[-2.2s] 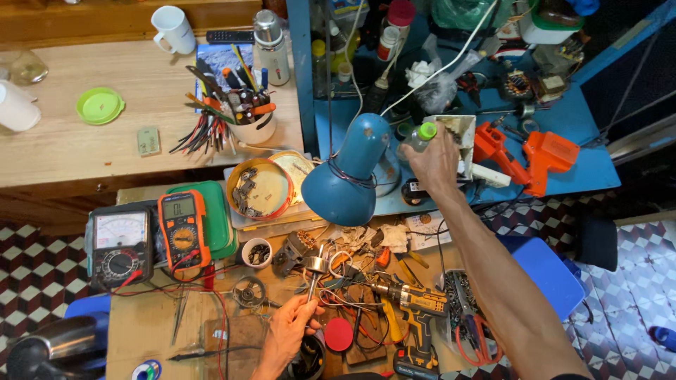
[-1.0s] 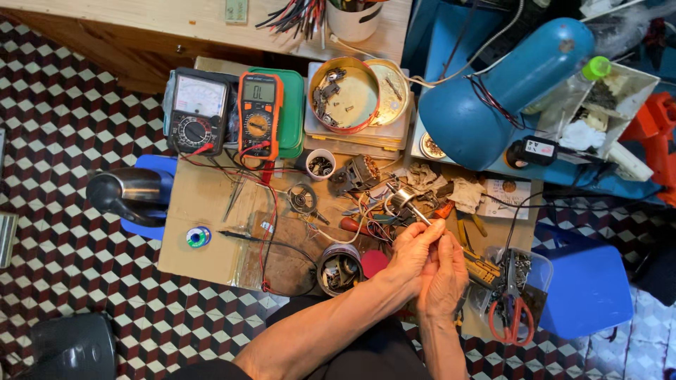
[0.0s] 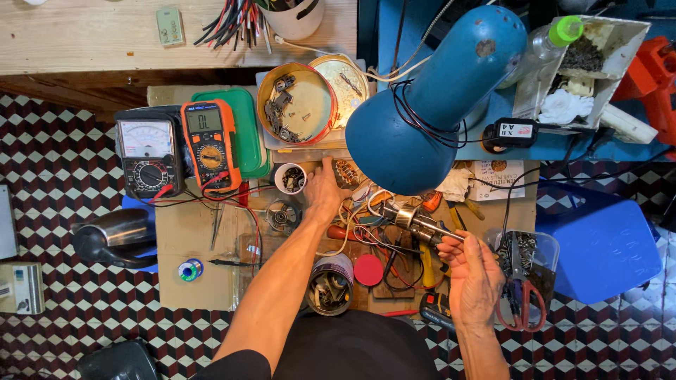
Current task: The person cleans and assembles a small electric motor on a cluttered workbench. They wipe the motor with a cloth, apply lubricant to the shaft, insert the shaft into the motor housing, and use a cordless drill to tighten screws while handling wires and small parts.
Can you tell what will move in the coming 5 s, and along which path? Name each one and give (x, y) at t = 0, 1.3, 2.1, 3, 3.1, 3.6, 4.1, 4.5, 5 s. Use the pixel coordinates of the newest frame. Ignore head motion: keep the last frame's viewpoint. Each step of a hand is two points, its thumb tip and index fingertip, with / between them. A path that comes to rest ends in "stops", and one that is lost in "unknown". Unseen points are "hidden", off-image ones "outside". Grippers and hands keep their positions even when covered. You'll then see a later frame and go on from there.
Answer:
metal rotor with shaft: (409, 217) (349, 211) (345, 209) (338, 208) (338, 209) (337, 210) (339, 207) stops
motor housing with copper windings: (344, 174) (336, 215) (337, 214) (338, 213) (339, 213) (339, 214) (343, 211) stops
left hand: (350, 195)/(329, 157) (348, 228)/(318, 202) (350, 227)/(319, 200) (350, 227)/(321, 200) stops
right hand: (473, 240)/(460, 232) (379, 212)/(373, 207) (370, 205)/(365, 205) (354, 207)/(352, 202) (353, 207)/(351, 202) (348, 208)/(349, 206) (350, 200)/(374, 208) (352, 201)/(376, 208) (347, 198)/(364, 200)

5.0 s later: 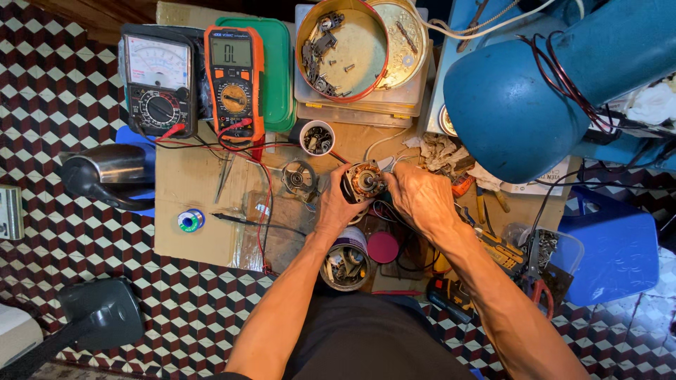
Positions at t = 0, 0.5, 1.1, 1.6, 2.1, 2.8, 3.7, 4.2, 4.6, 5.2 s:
metal rotor with shaft: (369, 180) (366, 179) (366, 174) (379, 204) (399, 223) (328, 250) (203, 251) (220, 202) (272, 184) (299, 188)
motor housing with copper windings: (363, 182) (362, 181) (361, 176) (373, 206) (389, 225) (310, 249) (201, 249) (216, 201) (267, 185) (295, 189)
grey metal motor end cover: (299, 177) (299, 177) (299, 177) (299, 177) (299, 177) (299, 177) (299, 177) (302, 173) (366, 237) (396, 224)
left hand: (374, 200)/(346, 164) (373, 200)/(346, 164) (373, 196)/(341, 159) (394, 227)/(349, 186) (390, 261)/(350, 212) (245, 245)/(298, 238) (168, 228)/(198, 219) (187, 182)/(211, 176) (233, 176)/(258, 163) (260, 181)/(297, 169)
right hand: (383, 173)/(399, 177) (430, 181)/(435, 184) (428, 244)/(422, 236) (418, 196)/(385, 185) (434, 218)/(416, 202) (355, 247)/(327, 230) (291, 193)/(316, 151) (295, 198)/(313, 149) (408, 236)/(388, 192) (420, 212)/(407, 210)

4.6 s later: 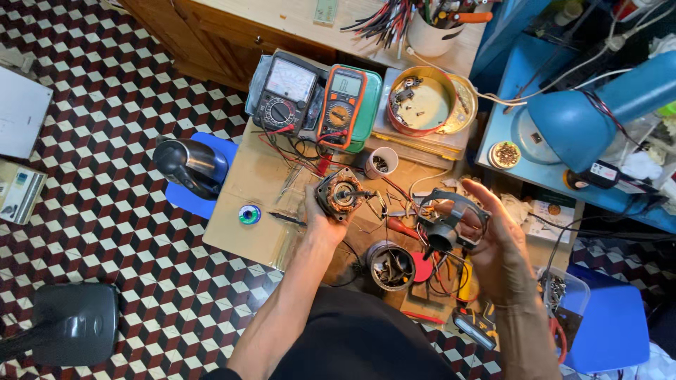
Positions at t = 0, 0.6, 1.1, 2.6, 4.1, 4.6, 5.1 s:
metal rotor with shaft: (344, 194) (365, 201) (341, 207) (420, 222) (405, 225) stops
motor housing with copper windings: (340, 194) (362, 202) (340, 208) (395, 215) (390, 221) (387, 219) (385, 217)
grey metal motor end cover: (452, 220) (451, 235) (432, 247) (488, 245) (447, 249) (439, 242) (436, 242)
left hand: (316, 181)/(338, 176) (337, 189)/(366, 186) (330, 198)/(350, 203) (368, 190)/(376, 190) (363, 194)/(386, 195) (362, 194)/(383, 196) (359, 188)/(373, 192)
right hand: (488, 217)/(465, 195) (471, 228)/(458, 227) (443, 238)/(442, 238) (502, 264)/(492, 249) (437, 276)/(474, 229) (417, 263)/(468, 225) (415, 267)/(457, 224)

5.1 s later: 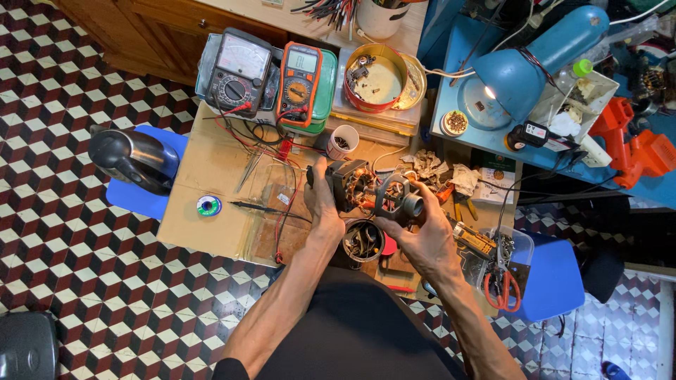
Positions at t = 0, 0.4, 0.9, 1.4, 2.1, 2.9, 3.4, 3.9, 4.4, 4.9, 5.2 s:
motor housing with copper windings: (349, 186) (350, 185) (351, 185) (342, 190) (308, 189) (372, 171) (401, 172) (384, 165) (406, 160) (426, 171) (423, 163)
grey metal motor end cover: (398, 199) (393, 202) (383, 193) (351, 192) (297, 203) (404, 183) (431, 190) (420, 183) (445, 180) (452, 194) (452, 183)
left hand: (321, 158)/(335, 164) (322, 156)/(335, 162) (324, 160)/(349, 162) (320, 170)/(348, 167) (304, 181)/(326, 187) (356, 166)/(356, 149) (392, 189)/(371, 145) (395, 184)/(368, 139) (408, 174)/(396, 140) (414, 154)/(423, 159) (413, 160)/(421, 157)
right hand: (381, 225)/(415, 184) (373, 227)/(409, 179) (366, 216)/(402, 177) (347, 220)/(375, 169) (357, 235)/(366, 202) (402, 200)/(408, 174) (429, 204)/(422, 185) (422, 192)/(423, 176) (441, 192)/(449, 166) (420, 219)/(484, 172) (427, 205)/(484, 165)

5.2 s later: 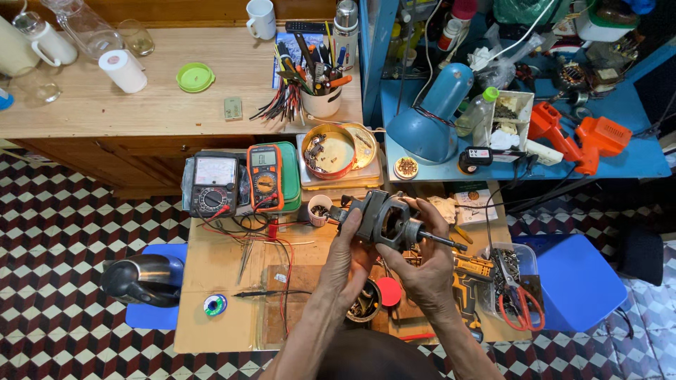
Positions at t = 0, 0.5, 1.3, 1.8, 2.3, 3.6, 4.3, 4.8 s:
motor housing with copper windings: (368, 215) (361, 211) (358, 212) (347, 208) (336, 212) (307, 311) (250, 281) (261, 288)
grey metal motor end cover: (398, 225) (397, 217) (398, 214) (388, 213) (374, 211) (318, 287) (265, 256) (274, 269)
left hand: (357, 216)/(369, 208) (350, 216)/(363, 205) (354, 219)/(356, 203) (345, 223)/(338, 192) (355, 224)/(329, 199) (278, 281)/(319, 286) (232, 254)/(272, 251) (244, 267)/(280, 265)
right hand: (381, 251)/(418, 202) (384, 236)/(415, 199) (389, 226)/(414, 198) (374, 231)/(396, 194) (378, 218)/(370, 206) (329, 289)/(311, 289) (286, 262)/(288, 249) (368, 296)/(367, 287)

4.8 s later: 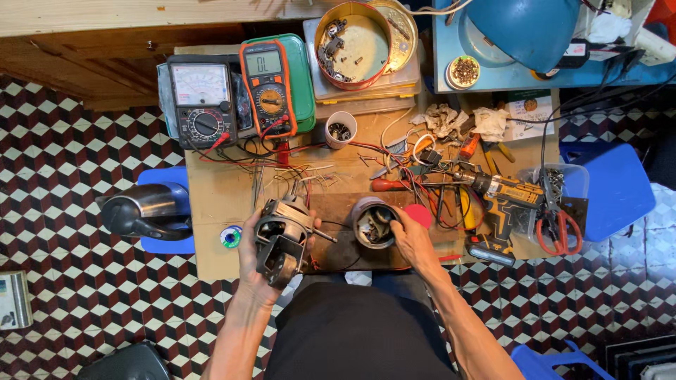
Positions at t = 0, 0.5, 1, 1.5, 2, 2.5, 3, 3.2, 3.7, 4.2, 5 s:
motor housing with copper windings: (283, 237) (302, 246) (346, 256) (363, 241) (353, 215) (354, 213) (361, 218) stops
purple can of small parts: (374, 224) (347, 230) stops
small metal screw: hidden hidden hidden (390, 150) (393, 196) (363, 187) (380, 187) (388, 190) (341, 223) (332, 220) (334, 214)
small metal screw: hidden hidden hidden hidden hidden hidden hidden hidden (376, 180) (358, 179) (357, 179)
left hand: (258, 208)/(299, 203) (266, 232)/(301, 215) (308, 237)/(350, 225) (331, 221)/(360, 219) (324, 201)/(353, 202) (328, 216)/(335, 218) (378, 201)/(378, 184) (378, 187)/(379, 179) (333, 228)/(327, 221) (329, 223)/(322, 219) (328, 217)/(323, 215)
right hand: (394, 222)/(391, 210) (360, 157)/(361, 151) (367, 164)/(365, 155) (394, 165)/(398, 162) (403, 204)/(399, 201) (372, 189)/(369, 189) (393, 194)/(380, 192) (410, 195)/(395, 193) (388, 181)/(381, 174) (368, 179)/(361, 175) (363, 179)/(357, 174)

